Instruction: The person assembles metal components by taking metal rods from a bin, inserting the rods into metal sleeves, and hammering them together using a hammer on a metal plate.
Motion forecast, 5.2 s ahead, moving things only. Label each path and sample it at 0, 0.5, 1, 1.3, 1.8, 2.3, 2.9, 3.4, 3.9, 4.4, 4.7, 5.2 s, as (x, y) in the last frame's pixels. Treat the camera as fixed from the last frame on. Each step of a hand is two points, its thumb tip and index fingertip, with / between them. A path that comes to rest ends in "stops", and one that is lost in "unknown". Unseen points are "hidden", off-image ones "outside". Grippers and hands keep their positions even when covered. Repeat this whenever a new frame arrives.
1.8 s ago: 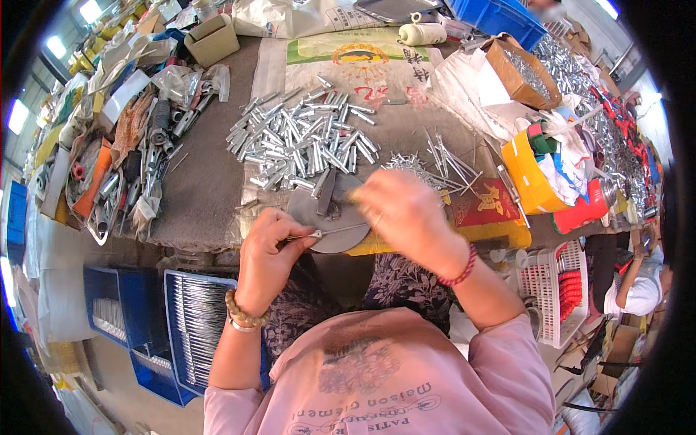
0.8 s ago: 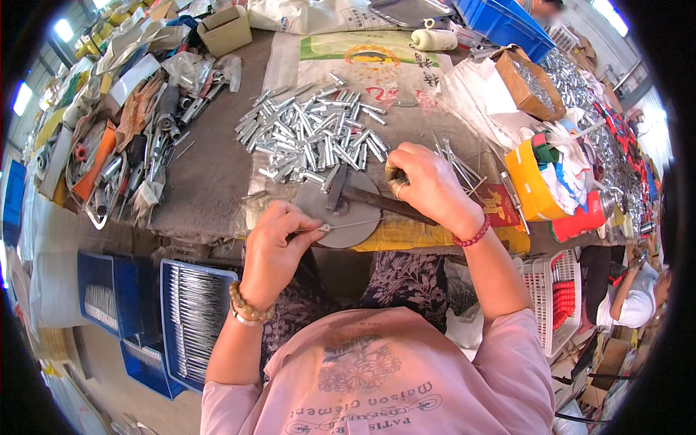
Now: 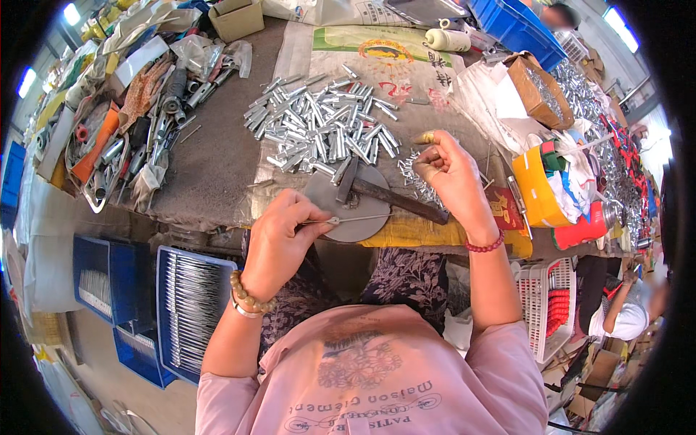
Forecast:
hammer with dark handle: (376, 191) (376, 191) (376, 191) (376, 191) (376, 191) (376, 191) (377, 193) (368, 219) (381, 183) (385, 188) stops
metal sleeve with thin rod: (343, 220) (344, 220) (342, 220) (337, 220) (337, 221) (333, 220) (342, 218) (331, 218) (341, 217) (338, 225) (338, 232) (329, 240)
left hand: (327, 228)/(322, 218) (326, 228)/(323, 218) (324, 228)/(321, 217) (327, 227)/(322, 218) (328, 228)/(320, 219) (327, 228)/(321, 219) (323, 227)/(320, 218) (324, 227)/(317, 221) (323, 229)/(319, 219) (321, 233)/(322, 220) (322, 233)/(325, 211) (326, 246)/(303, 215)
right hand: (420, 168)/(419, 145) (426, 166)/(426, 137) (412, 177)/(416, 139) (353, 210)/(346, 179) (349, 212)/(340, 185) (343, 221)/(327, 193) (396, 212)/(387, 186) (400, 240)/(377, 217) (395, 203)/(387, 173) (380, 235)/(385, 225) (364, 267)/(367, 255) (346, 286)/(343, 274)

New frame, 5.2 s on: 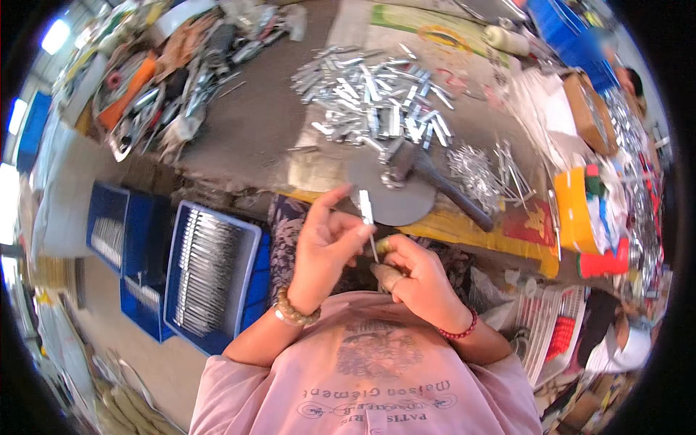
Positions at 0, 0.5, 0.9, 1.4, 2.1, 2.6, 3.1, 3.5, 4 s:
metal sleeve with thin rod: (369, 220) (237, 243) (192, 299) (183, 316) (190, 319) hidden hidden hidden hidden
silver metal sleeve: hidden hidden hidden hidden hidden hidden hidden (321, 151) (369, 184)
left hand: (365, 225)/(346, 189) (244, 246)/(225, 234) (199, 296)/(187, 293) (182, 315)/(173, 312) (177, 307)/(170, 309) (211, 193)/(208, 184) (329, 140)/(328, 126) (307, 152)/(313, 145) (366, 190)/(383, 174)
right hand: (377, 271)/(376, 257) (369, 263)/(358, 236) (367, 258)/(357, 238) (369, 259)/(358, 242) (371, 258)/(360, 246) (360, 270)/(350, 253) (388, 276)/(385, 254) (529, 212)/(530, 198) (526, 211)/(530, 205)

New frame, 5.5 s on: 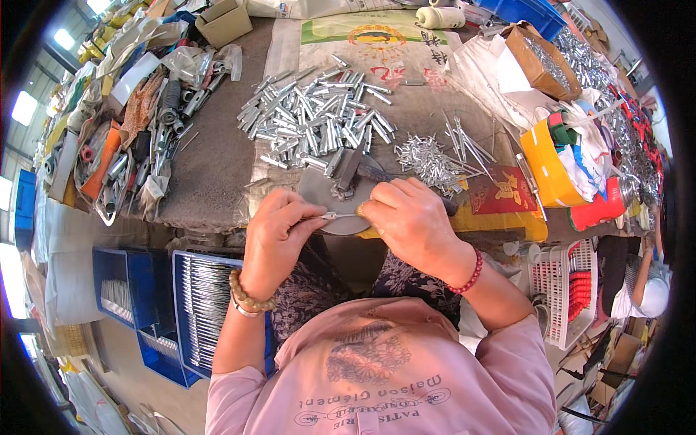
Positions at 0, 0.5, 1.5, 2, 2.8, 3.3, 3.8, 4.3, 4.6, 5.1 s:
hammer with dark handle: (375, 174) (375, 174) (375, 174) (375, 174) (354, 207) (361, 204) (369, 202) (361, 196) (355, 197) (346, 210)
thin metal rod: (348, 215) (359, 211) hidden hidden hidden (352, 210) (354, 206) (355, 206) (351, 211) (362, 199)
right hand: (374, 222)/(373, 219) (416, 160)/(415, 156) (346, 211)/(348, 206) (344, 222)/(345, 218) (384, 224)/(362, 206) (389, 225)/(364, 202) (397, 223)/(373, 196) (390, 219)/(363, 194) (385, 222)/(359, 197) (377, 235)/(354, 216)

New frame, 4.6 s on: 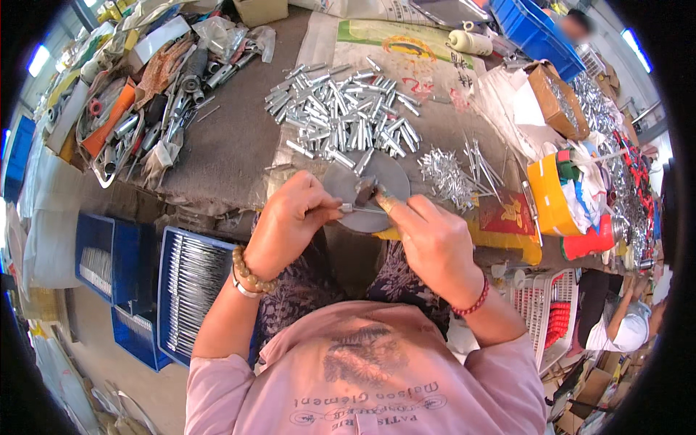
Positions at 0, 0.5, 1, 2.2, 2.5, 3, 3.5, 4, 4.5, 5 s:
hammer with dark handle: (378, 197) (368, 208) (408, 217) (379, 207) (400, 181) (406, 184) stops
silver metal sleeve: (345, 207) (343, 206) (348, 209) (347, 209) (347, 209) (350, 212) (330, 225) (169, 324) (178, 338) hidden
thin metal rod: (370, 210) (382, 200) (369, 205) (366, 210) (381, 210) (364, 241) (342, 267) (186, 334) (196, 347) hidden
left hand: (335, 213)/(335, 202) (336, 217)/(333, 207) (337, 216)/(335, 205) (338, 215)/(334, 204) (337, 217)/(336, 205) (330, 220)/(331, 197) (332, 247)/(313, 211) (177, 327)/(166, 324) (181, 339)/(173, 337) (145, 296)/(145, 298)
right hand: (402, 225)/(383, 197) (394, 236)/(377, 215) (419, 243)/(421, 219) (408, 238)/(387, 204) (418, 214)/(413, 181) (371, 263)/(377, 248) (352, 283)/(344, 262) (350, 271)/(336, 252) (349, 273)/(336, 256) (345, 278)/(330, 263)

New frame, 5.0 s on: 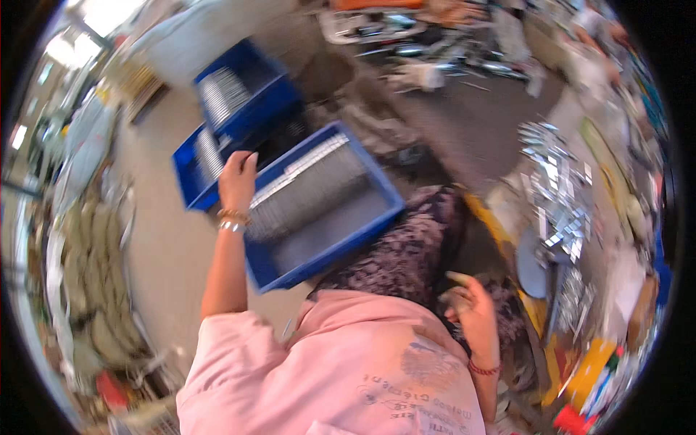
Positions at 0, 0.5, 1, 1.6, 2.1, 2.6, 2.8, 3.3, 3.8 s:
silver metal sleeve: hidden hidden (503, 183) (514, 218) (512, 250) stops
thin metal rod: hidden hidden hidden hidden (577, 298) (522, 267) (522, 266) (522, 265) (516, 262)
left hand: (253, 158)/(249, 159) (504, 185)/(514, 166) (495, 180)/(498, 172) (519, 218)/(519, 210) (505, 253)/(512, 245) stops
right hand: (450, 297)/(448, 277) (452, 309)/(454, 289) (558, 326)/(564, 318) (567, 308)/(572, 305) (570, 304)/(578, 300) (525, 283)/(530, 283) (526, 283)/(530, 280) (524, 283)/(531, 283) (531, 280)/(533, 279)

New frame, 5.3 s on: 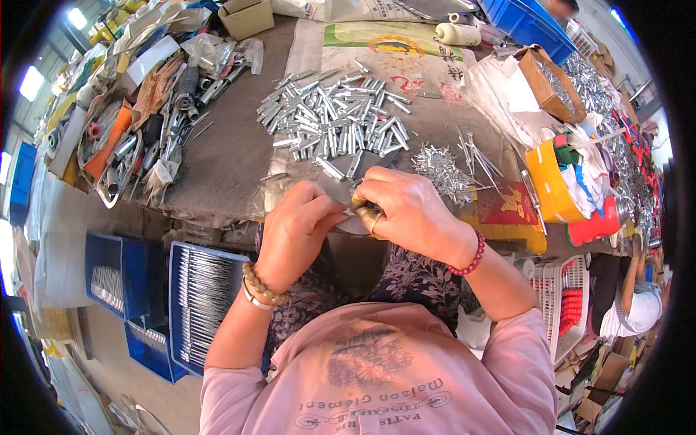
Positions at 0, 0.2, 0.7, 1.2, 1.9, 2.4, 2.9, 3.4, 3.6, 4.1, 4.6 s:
hammer with dark handle: (375, 163) (375, 163) (397, 181) (399, 209) (401, 189) stops
silver metal sleeve: (348, 213) (348, 211) (350, 211) (349, 211) (349, 213) (349, 218) (296, 226) (183, 341) (185, 346) (189, 355) hidden
thin metal rod: hidden hidden (378, 209) (371, 208) (372, 213) (361, 250) (320, 269) (200, 351) (203, 356) (207, 362) hidden
left hand: (337, 217)/(336, 210) (338, 216)/(336, 211) (336, 218)/(336, 207) (337, 218)/(336, 208) (338, 220)/(338, 208) (337, 233)/(327, 203) (302, 243)/(281, 217) (190, 341)/(181, 340) (191, 346)/(184, 344) (176, 342)/(173, 345) (202, 226)/(198, 216)
right hand: (367, 211)/(367, 205) (365, 210)/(366, 206) (408, 197)/(407, 185) (407, 226)/(404, 205) (397, 221)/(397, 207) (369, 275)/(371, 260) (362, 279)/(351, 252) (351, 275)/(337, 258) (352, 277)/(338, 260) (356, 274)/(340, 261) (348, 289)/(332, 275)

